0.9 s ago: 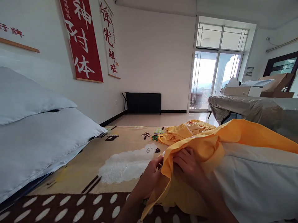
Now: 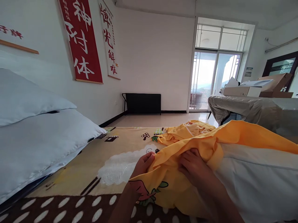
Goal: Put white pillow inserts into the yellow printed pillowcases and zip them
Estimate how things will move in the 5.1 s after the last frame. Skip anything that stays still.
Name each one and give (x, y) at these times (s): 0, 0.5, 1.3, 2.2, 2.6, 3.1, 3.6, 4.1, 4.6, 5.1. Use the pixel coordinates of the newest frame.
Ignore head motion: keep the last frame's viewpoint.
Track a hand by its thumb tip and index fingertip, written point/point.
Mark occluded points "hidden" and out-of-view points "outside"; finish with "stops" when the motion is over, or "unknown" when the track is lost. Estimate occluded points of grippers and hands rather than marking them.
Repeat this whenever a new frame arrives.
yellow carrot-print pillowcase with white pillow insert: (210, 153) (210, 157) (211, 156) (212, 153) (213, 154) (213, 154) (213, 157) (214, 156) (214, 160) (207, 171)
left hand: (156, 154)/(156, 159) (165, 168)/(163, 170) (151, 160)/(150, 168) (167, 165)/(167, 164) (163, 161)/(164, 165) (158, 166)/(155, 169) (155, 170)/(154, 176) (164, 169)/(169, 160) (157, 164)/(156, 164) (154, 169)/(158, 163)
right hand: (179, 165)/(181, 169) (170, 163)/(168, 166) (175, 163)/(171, 165) (177, 156)/(176, 157) (176, 157)/(175, 158) (176, 161)/(171, 163) (171, 168)/(166, 171) (174, 164)/(173, 170) (183, 154)/(178, 145) (197, 140)/(198, 142)

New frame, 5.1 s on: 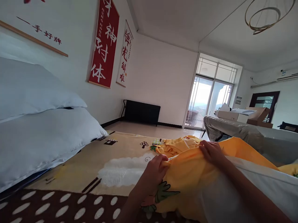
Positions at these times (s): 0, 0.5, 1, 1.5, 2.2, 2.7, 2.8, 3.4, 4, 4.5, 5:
yellow carrot-print pillowcase with white pillow insert: (207, 170) (212, 166) (209, 169) (207, 168) (208, 169) (207, 169) (207, 170) (207, 170) (207, 170) (206, 170) (205, 170)
left hand: (166, 166)/(168, 163) (162, 161)/(164, 162) (144, 157)/(144, 163) (165, 164)/(164, 164) (160, 156)/(162, 157) (170, 161)/(168, 158) (168, 159)/(166, 158) (166, 163)/(165, 157) (163, 163)/(165, 165) (166, 166)/(165, 163) (161, 158)/(158, 152)
right hand: (200, 147)/(200, 150) (172, 163)/(168, 150) (167, 154)/(170, 156) (168, 153)/(167, 154) (166, 153)/(166, 157) (167, 144)/(174, 149) (166, 146)/(171, 151) (170, 148)/(172, 151) (173, 150)/(180, 150) (164, 153)/(170, 155) (170, 140)/(175, 144)

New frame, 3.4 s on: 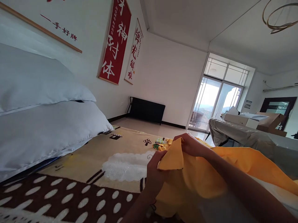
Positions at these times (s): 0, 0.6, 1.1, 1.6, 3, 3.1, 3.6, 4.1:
left hand: (169, 163)/(169, 156) (166, 163)/(168, 165) (170, 166)/(169, 163) (165, 157)/(162, 151) (172, 164)/(169, 168) (165, 158)/(163, 165) (171, 169)/(169, 176) (165, 157)/(164, 152)
right hand: (175, 148)/(176, 151) (177, 150)/(185, 151) (168, 152)/(175, 155) (176, 139)/(180, 144) (174, 149)/(176, 150) (175, 150)/(177, 151) (173, 150)/(173, 153) (165, 155)/(165, 151)

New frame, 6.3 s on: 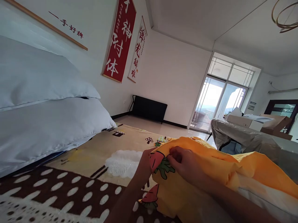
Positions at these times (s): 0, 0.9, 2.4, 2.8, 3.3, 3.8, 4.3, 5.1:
left hand: (166, 159)/(165, 157) (168, 152)/(169, 158) (165, 161)/(164, 161) (163, 163)/(162, 163) (173, 163)/(169, 165) (171, 164)/(168, 166) (166, 161)/(164, 163) (166, 156)/(163, 155)
right hand: (169, 157)/(168, 158) (169, 160)/(169, 160) (170, 166)/(170, 168) (172, 170)/(169, 167) (173, 163)/(175, 168) (174, 162)/(175, 167) (174, 164)/(176, 166) (174, 170)/(178, 173)

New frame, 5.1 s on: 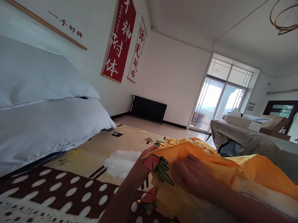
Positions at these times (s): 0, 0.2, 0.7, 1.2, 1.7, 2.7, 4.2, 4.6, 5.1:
right hand: (174, 171)/(177, 173) (173, 175)/(177, 174) (172, 203)/(177, 202) (174, 159)/(169, 152) (176, 148)/(175, 148) (171, 149)/(169, 151) (166, 151)/(165, 151) (173, 154)/(172, 159) (169, 152)/(173, 155)

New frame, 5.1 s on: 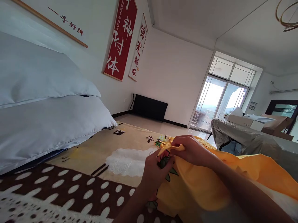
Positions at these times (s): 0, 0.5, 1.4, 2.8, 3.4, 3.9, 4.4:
left hand: (171, 158)/(168, 160) (169, 164)/(168, 159) (161, 157)/(162, 157) (168, 163)/(164, 162) (166, 158)/(162, 162) (164, 152)/(162, 158) (160, 150)/(157, 160)
right hand: (171, 151)/(176, 154) (177, 154)/(168, 152) (167, 158)/(176, 158) (176, 162)/(176, 164) (175, 152)/(175, 152) (171, 149)/(168, 149) (165, 152)/(171, 156)

